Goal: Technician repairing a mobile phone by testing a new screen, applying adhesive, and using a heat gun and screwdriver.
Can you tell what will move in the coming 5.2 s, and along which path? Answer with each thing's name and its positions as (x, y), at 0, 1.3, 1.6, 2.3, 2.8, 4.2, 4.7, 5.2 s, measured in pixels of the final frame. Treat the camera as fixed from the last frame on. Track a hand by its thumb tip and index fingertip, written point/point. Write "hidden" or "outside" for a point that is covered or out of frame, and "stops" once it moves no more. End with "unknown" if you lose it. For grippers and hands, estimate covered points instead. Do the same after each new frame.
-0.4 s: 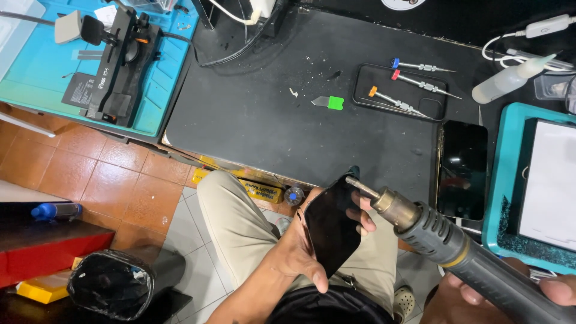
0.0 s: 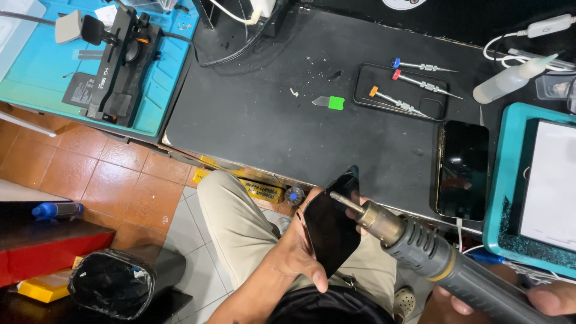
black phone screen panel: (332, 225) (332, 226) (330, 226) (332, 225) (333, 226) (290, 207) stops
grey heat gun with metal nozzle: (441, 263) (441, 262) (453, 248) (439, 265) (458, 251) hidden hidden hidden
left hand: (320, 285)/(338, 207) (318, 286)/(337, 207) (315, 289)/(339, 204) (320, 285)/(341, 207) (316, 288)/(342, 205) (291, 192)/(309, 183) unknown
right hand: (366, 209)/(357, 194) (362, 209)/(356, 194) (456, 261)/(457, 244) (355, 199)/(348, 202) (364, 200)/(352, 194) unknown

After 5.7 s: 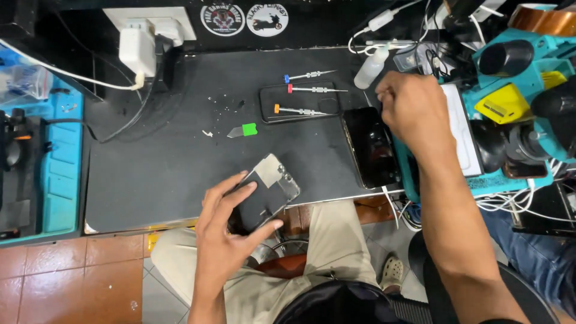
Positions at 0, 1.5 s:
thin metal tweezers: (369, 103) (376, 119)
right hand: (395, 97)/(383, 95) (398, 160)/(382, 134)

